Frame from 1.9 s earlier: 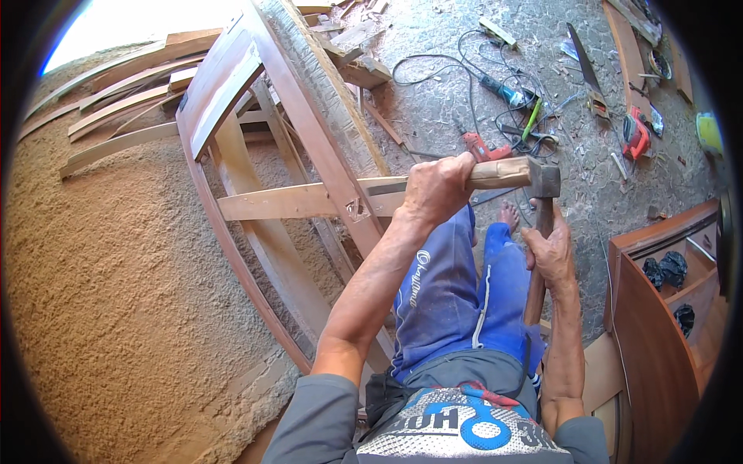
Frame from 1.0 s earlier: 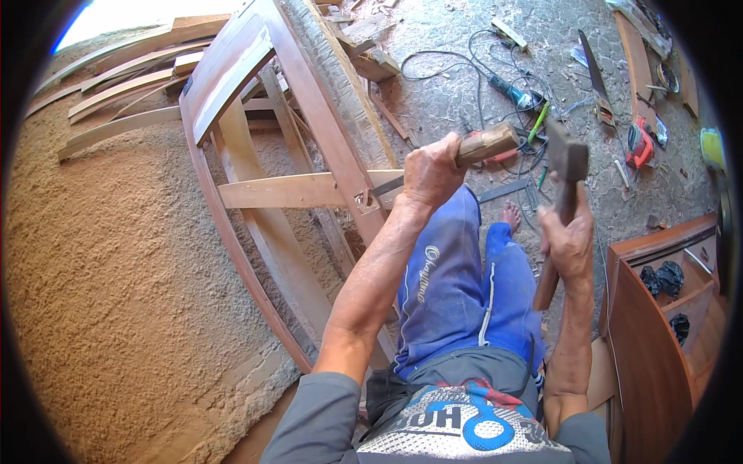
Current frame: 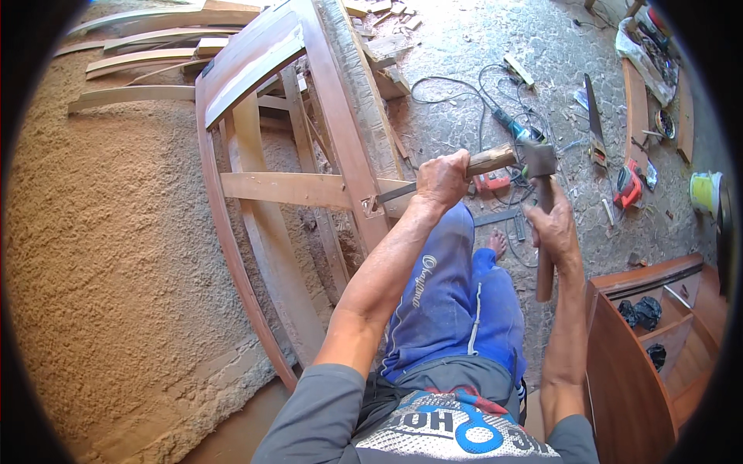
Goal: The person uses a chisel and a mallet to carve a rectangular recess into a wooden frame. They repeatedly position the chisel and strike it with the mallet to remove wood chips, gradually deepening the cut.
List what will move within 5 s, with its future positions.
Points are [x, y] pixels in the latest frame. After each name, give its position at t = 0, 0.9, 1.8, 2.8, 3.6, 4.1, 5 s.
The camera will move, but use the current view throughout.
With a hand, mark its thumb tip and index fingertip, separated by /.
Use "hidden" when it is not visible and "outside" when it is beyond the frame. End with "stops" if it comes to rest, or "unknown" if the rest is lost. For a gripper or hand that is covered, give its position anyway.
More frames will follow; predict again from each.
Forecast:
wooden-handled chisel: [450, 174] [459, 188] [462, 193] [461, 196] [459, 207] [461, 191] [455, 193]
hatchet-style mallet with wooden handle: [544, 209] [546, 226] [546, 234] [546, 235] [550, 237] [559, 229] [535, 230]
left hand: [467, 169]/[461, 166] [477, 183]/[470, 179] [480, 191]/[473, 185] [479, 194]/[474, 188] [476, 200]/[473, 200] [477, 187]/[471, 182] [471, 194]/[465, 190]
right hand: [530, 209]/[533, 184] [529, 226]/[534, 202] [530, 233]/[535, 210] [531, 231]/[537, 209] [535, 235]/[541, 214] [539, 228]/[546, 202] [524, 227]/[530, 201]

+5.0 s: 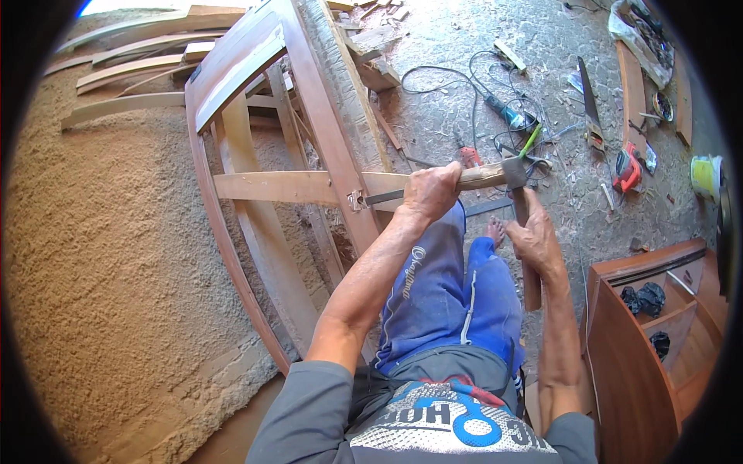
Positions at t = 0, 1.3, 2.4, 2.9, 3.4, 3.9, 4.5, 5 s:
wooden-handled chisel: [441, 184] [428, 165] [360, 204] [356, 226] [288, 168] [283, 179] [312, 167] hidden
hatchet-style mallet with wooden handle: [524, 218] [517, 195] [529, 249] [530, 254] [527, 261] [519, 267] [495, 272] [304, 215]
left hand: [457, 185]/[451, 181] [448, 159]/[441, 156] [372, 204]/[357, 206] [373, 238]/[365, 212] [321, 149]/[299, 142] [303, 153]/[300, 167] [331, 152]/[323, 160] [335, 163]/[322, 158]
right hand: [512, 216]/[517, 188] [507, 195]/[511, 170] [515, 252]/[519, 231] [516, 258]/[521, 236] [510, 265]/[516, 241] [498, 274]/[507, 245] [476, 277]/[484, 238] [338, 218]/[314, 186]

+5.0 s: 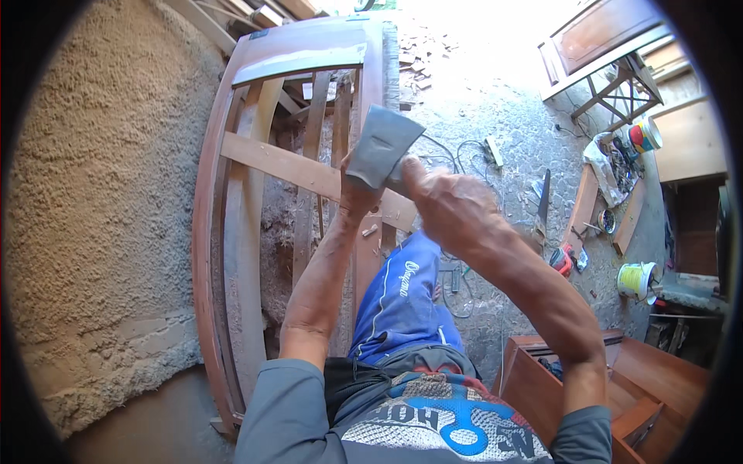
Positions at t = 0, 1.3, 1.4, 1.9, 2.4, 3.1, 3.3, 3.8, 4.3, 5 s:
wooden-handled chisel: hidden [353, 166] [359, 165] [345, 165] [356, 164] [317, 178] [361, 164] [349, 183] [347, 186] [343, 191]
hatchet-style mallet with wooden handle: [404, 181] [427, 168] [430, 156] [423, 206] [434, 206] [414, 220] [459, 248] [474, 277] [441, 206] [432, 235]
left hand: [388, 168]/[381, 160] [379, 167]/[371, 158] [380, 168]/[372, 155] [367, 158]/[357, 158] [380, 163]/[368, 161] [330, 155]/[321, 152] [379, 162]/[365, 149] [376, 171]/[364, 176] [380, 185]/[372, 180] [366, 173]/[357, 179]
right hand: [432, 192]/[427, 165] [424, 183]/[424, 127] [413, 175]/[405, 137] [427, 222]/[425, 185] [434, 224]/[435, 185] [426, 234]/[422, 207] [452, 260]/[457, 228] [458, 282]/[469, 248] [436, 228]/[441, 177] [435, 250]/[435, 214]

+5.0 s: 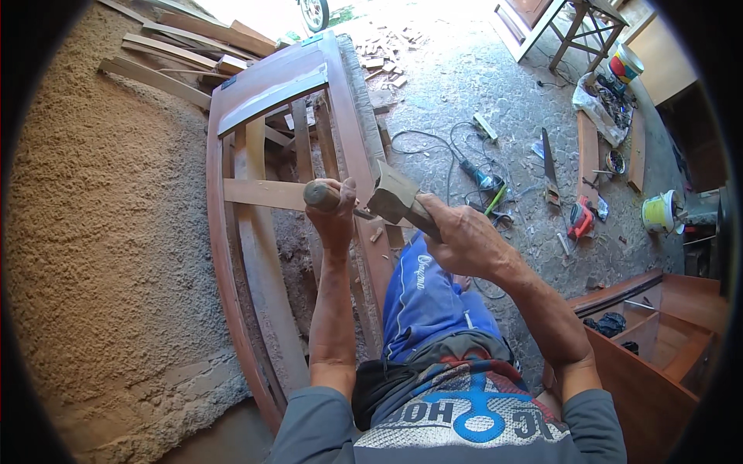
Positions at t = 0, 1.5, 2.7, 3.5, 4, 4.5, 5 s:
wooden-handled chisel: [334, 202] [450, 204] [441, 210] [441, 194] [441, 204] [437, 204] [440, 210]
hatchet-style mallet with wooden handle: [425, 222] [522, 271] [513, 275] [516, 279] [518, 265] [517, 220] [512, 227]
left hand: [351, 180]/[345, 188] [469, 205]/[467, 198] [460, 211]/[455, 207] [458, 192]/[452, 190] [460, 204]/[459, 196] [456, 203]/[452, 200] [458, 207]/[455, 202]
right hand: [432, 235]/[422, 200] [508, 269]/[513, 255] [501, 273]/[505, 261] [505, 276]/[509, 264] [507, 263]/[510, 248] [502, 220]/[505, 204] [498, 226]/[500, 210]

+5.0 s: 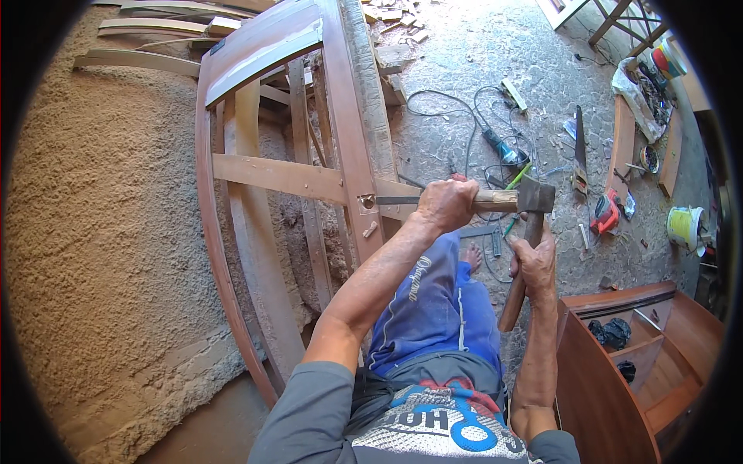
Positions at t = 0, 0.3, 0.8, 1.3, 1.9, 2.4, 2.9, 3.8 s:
wooden-handled chisel: [449, 201] [448, 189] [444, 187] [442, 187] [447, 199] stops
hatchet-style mallet with wooden handle: [531, 240] [533, 237] [525, 227] [521, 224] [530, 245] [526, 232] [530, 229] [520, 242]
left hand: [471, 201]/[469, 193] [473, 194]/[468, 186] [466, 187]/[461, 183] [462, 185]/[458, 182] [468, 198]/[471, 187] [472, 202]/[471, 187] [470, 199]/[471, 186] [465, 204]/[466, 195]

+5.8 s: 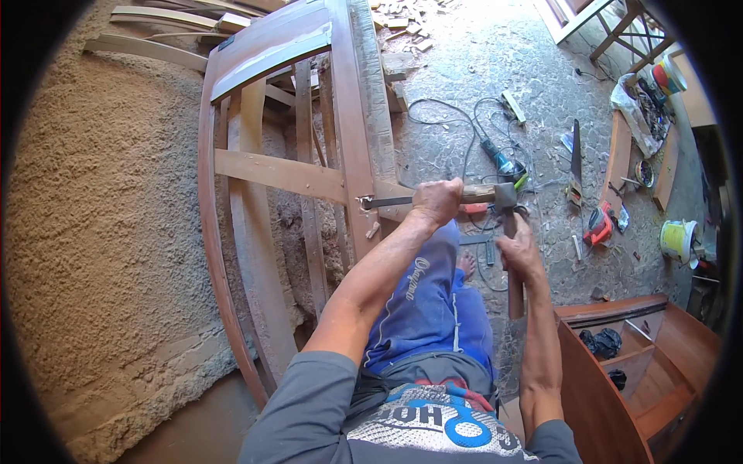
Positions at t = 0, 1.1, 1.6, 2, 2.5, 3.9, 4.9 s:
wooden-handled chisel: [434, 197] [430, 200] [313, 164] [306, 168] [364, 216] [439, 199] [436, 198]
hatchet-style mallet with wooden handle: [511, 237] [517, 272] [511, 281] [512, 285] [507, 290] [512, 291] [514, 236]
left hand: [457, 193]/[454, 192] [454, 201]/[450, 197] [338, 174]/[326, 171] [332, 171]/[321, 169] [366, 215]/[364, 204] [466, 197]/[458, 192] [462, 206]/[458, 199]
right hand: [505, 230]/[512, 215] [503, 271]/[509, 256] [499, 281]/[504, 266] [499, 284]/[505, 270] [496, 287]/[502, 275] [499, 288]/[505, 276] [501, 238]/[506, 221]

